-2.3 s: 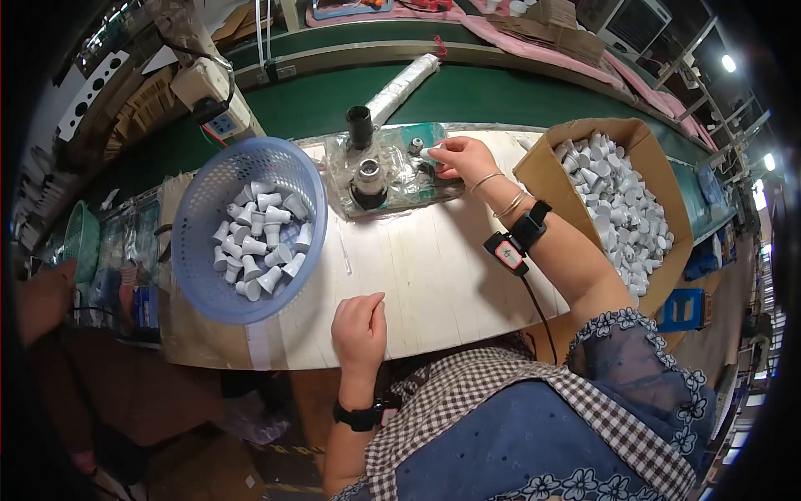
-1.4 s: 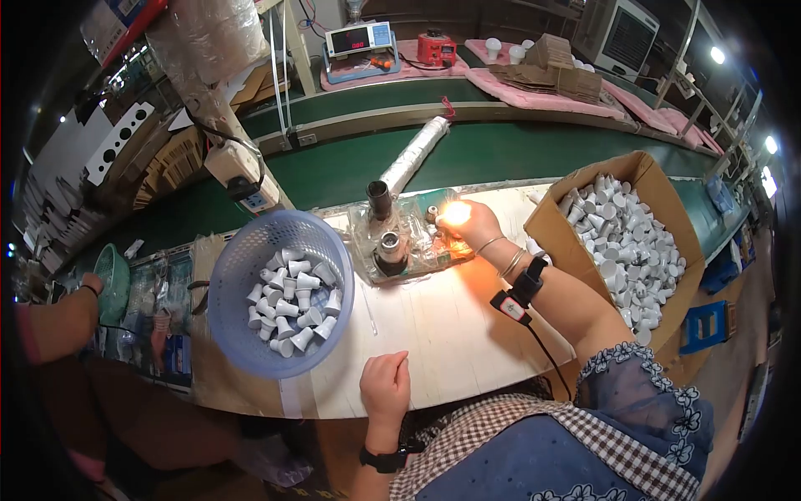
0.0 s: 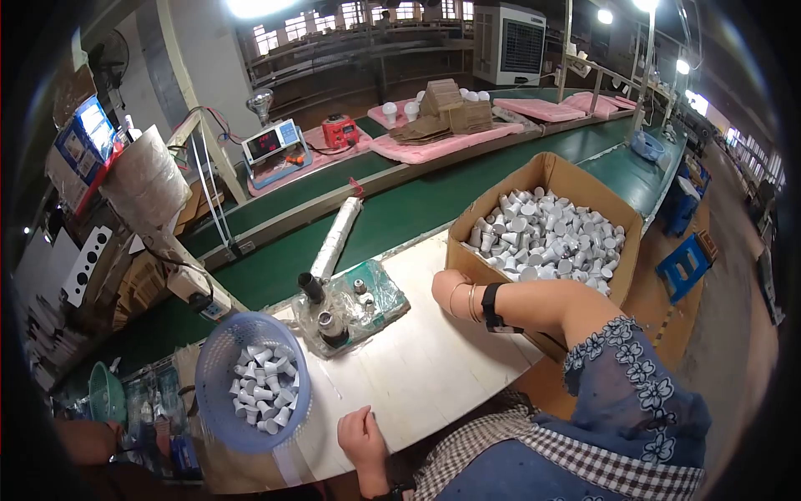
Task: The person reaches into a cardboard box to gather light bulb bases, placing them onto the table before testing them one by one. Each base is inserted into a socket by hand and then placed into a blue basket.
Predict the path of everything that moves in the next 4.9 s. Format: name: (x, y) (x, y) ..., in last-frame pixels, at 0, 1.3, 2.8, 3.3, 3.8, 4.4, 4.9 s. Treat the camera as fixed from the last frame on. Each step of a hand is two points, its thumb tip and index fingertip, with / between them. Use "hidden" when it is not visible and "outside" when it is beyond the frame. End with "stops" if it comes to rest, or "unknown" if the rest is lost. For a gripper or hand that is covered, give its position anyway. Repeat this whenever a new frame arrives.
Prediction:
white light bulb base: hidden (379, 291) (278, 343) hidden hidden hidden hidden
white light bulb base: hidden hidden hidden hidden hidden (431, 396) (403, 382)
left hand: (369, 416)/(369, 411) (365, 416)/(364, 410) (366, 415)/(365, 411) (368, 416)/(367, 410) (368, 416)/(367, 410) (436, 400)/(423, 374) (410, 383)/(406, 366)
right hand: (464, 305)/(459, 301) (374, 282)/(379, 287) (288, 328)/(282, 312) (473, 305)/(464, 296) (451, 301)/(449, 300) (409, 318)/(408, 314) (416, 390)/(401, 370)

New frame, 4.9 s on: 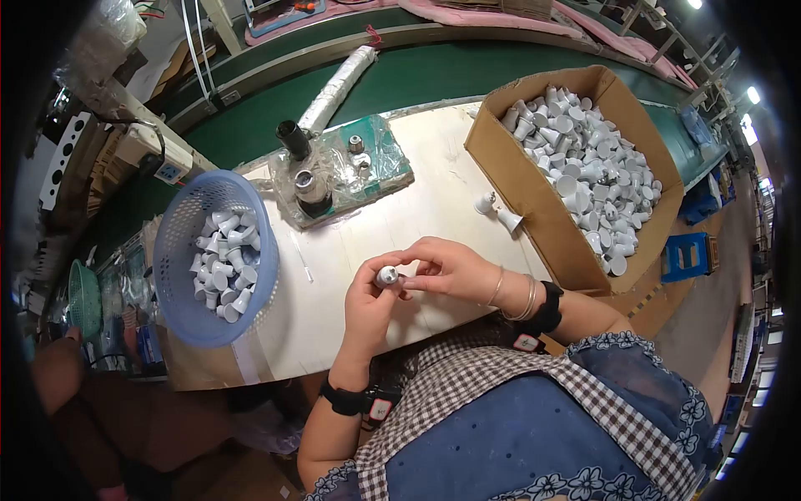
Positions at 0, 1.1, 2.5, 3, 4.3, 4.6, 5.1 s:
white light bulb base: (389, 276) (372, 154) (331, 148) hidden hidden hidden hidden
white light bulb base: (486, 204) hidden hidden hidden (364, 152) (366, 145) (367, 143)
left hand: (398, 279)/(397, 254) (335, 310)/(337, 301) stops
right hand: (405, 290)/(390, 259) (366, 159)/(375, 146) (324, 158)/(332, 142) (366, 187)/(360, 178) (368, 155)/(365, 139) stops

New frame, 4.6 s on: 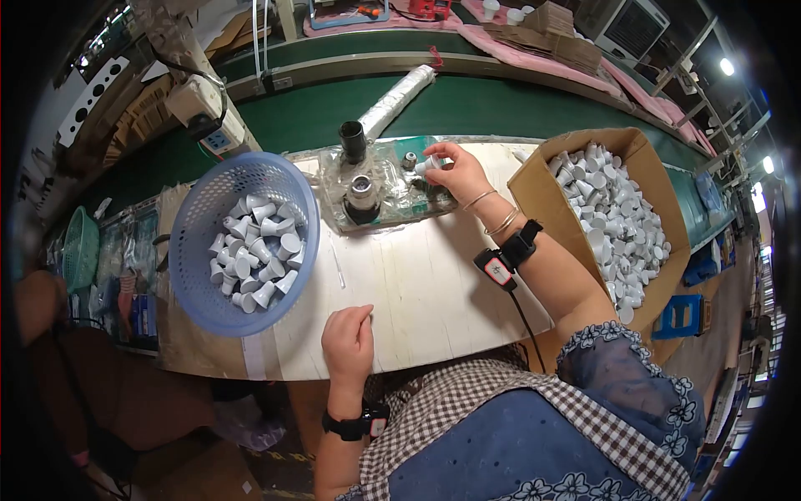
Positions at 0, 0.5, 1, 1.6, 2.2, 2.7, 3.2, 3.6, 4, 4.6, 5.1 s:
white light bulb base: (428, 165) (427, 163) (430, 164) (429, 162) (430, 168) (432, 163) (435, 161) (348, 159) hidden hidden hidden
white light bulb base: hidden hidden hidden hidden hidden hidden hidden hidden hidden (516, 256) (433, 171)
right hand: (424, 173)/(424, 155) (424, 175)/(422, 159) (423, 172)/(423, 157) (426, 156)/(425, 159) (426, 161)/(427, 164) (421, 156)/(426, 164) (421, 159)/(429, 168) (361, 151)/(356, 164) (464, 236)/(461, 223) (521, 260)/(514, 250) (427, 181)/(433, 167)

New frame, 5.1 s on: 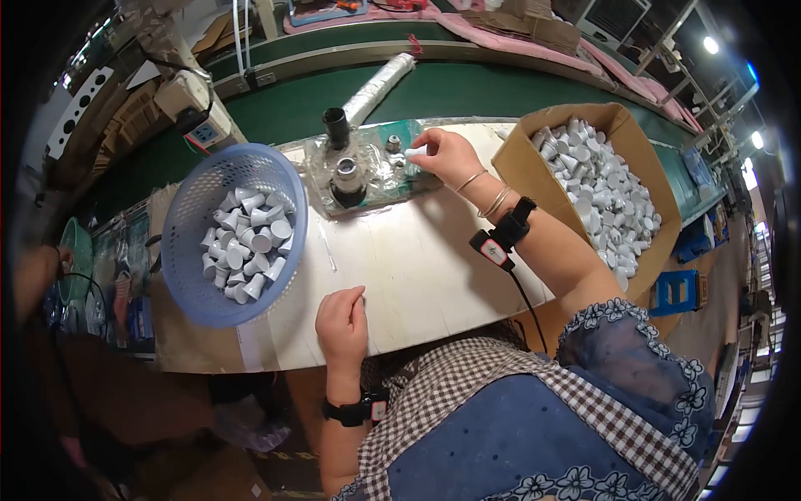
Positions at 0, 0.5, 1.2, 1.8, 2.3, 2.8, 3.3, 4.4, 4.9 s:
white light bulb base: (502, 134) (502, 134) (502, 134) hidden hidden (419, 154) (425, 150) (410, 145) (401, 142)
right hand: (411, 160)/(416, 148) (399, 151)/(404, 145) (401, 152)/(405, 146) (419, 109)/(417, 110) (500, 148)/(501, 140) (427, 165)/(421, 162) (419, 161)/(419, 147) (401, 150)/(408, 148) (398, 151)/(401, 140)

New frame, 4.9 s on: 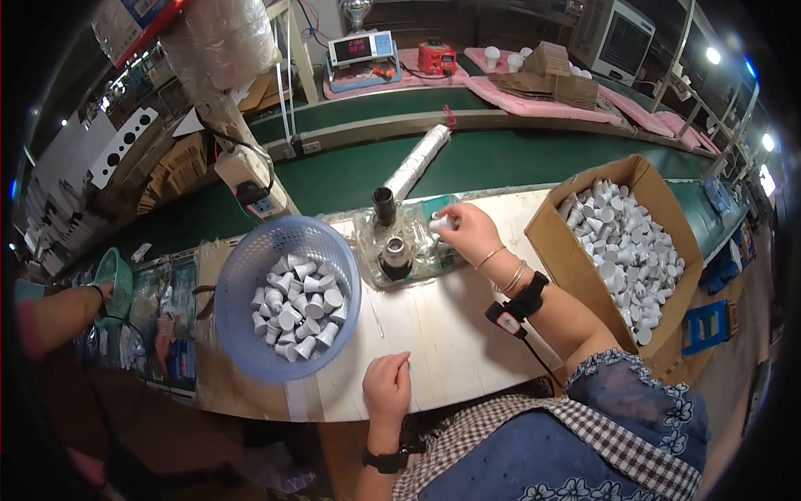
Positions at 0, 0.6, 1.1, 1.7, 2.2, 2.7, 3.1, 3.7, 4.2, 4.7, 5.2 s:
handful of white bulb bases: hidden hidden hidden hidden hidden (605, 215) (612, 218) (552, 214) (529, 230) (558, 219) (558, 219)
left hand: (402, 361)/(406, 354) (411, 361)/(412, 353) (606, 319)/(626, 279) (618, 304)/(621, 298) (642, 288)/(650, 275) (617, 201)/(590, 204) (620, 207)/(604, 213) (536, 219)/(532, 213) (529, 240)/(521, 216) (503, 241)/(520, 227) (498, 235)/(502, 227)
right hand: (439, 230)/(441, 218) (562, 269)/(555, 256) (653, 290)/(663, 276) (664, 275)/(667, 264) (652, 239)/(651, 236) (608, 201)/(603, 215) (618, 203)/(607, 212) (547, 203)/(549, 198) (533, 249)/(545, 232) (589, 265)/(571, 261) (642, 227)/(630, 230)

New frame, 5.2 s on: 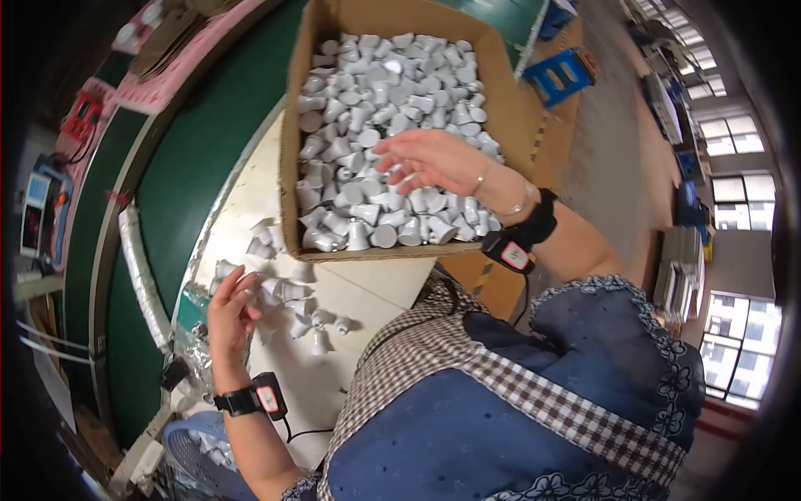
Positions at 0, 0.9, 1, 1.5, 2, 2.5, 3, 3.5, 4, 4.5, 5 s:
handful of white bulb bases: hidden (372, 179) (364, 180) (272, 296) (276, 282) (279, 307) hidden hidden hidden hidden hidden
handful of white bulb bases: hidden hidden hidden hidden hidden hidden (362, 163) (368, 158) (263, 312) (274, 292) (285, 310)
left hand: (242, 296)/(240, 268) (364, 155)/(353, 157) (348, 155)/(346, 155) (241, 306)/(236, 287) (267, 284)/(249, 266) (221, 300)/(221, 289) (357, 148)/(328, 135) (384, 147)/(365, 131) (245, 321)/(235, 295) (279, 301)/(266, 280) (278, 362)/(263, 350)
right hand: (387, 152)/(373, 157) (369, 164)/(373, 148) (360, 167)/(363, 152) (266, 327)/(251, 289) (286, 306)/(266, 279) (343, 341)/(322, 325) (371, 159)/(391, 150) (391, 133)/(373, 125) (258, 315)/(247, 289) (279, 291)/(260, 264) (300, 234)/(291, 202)

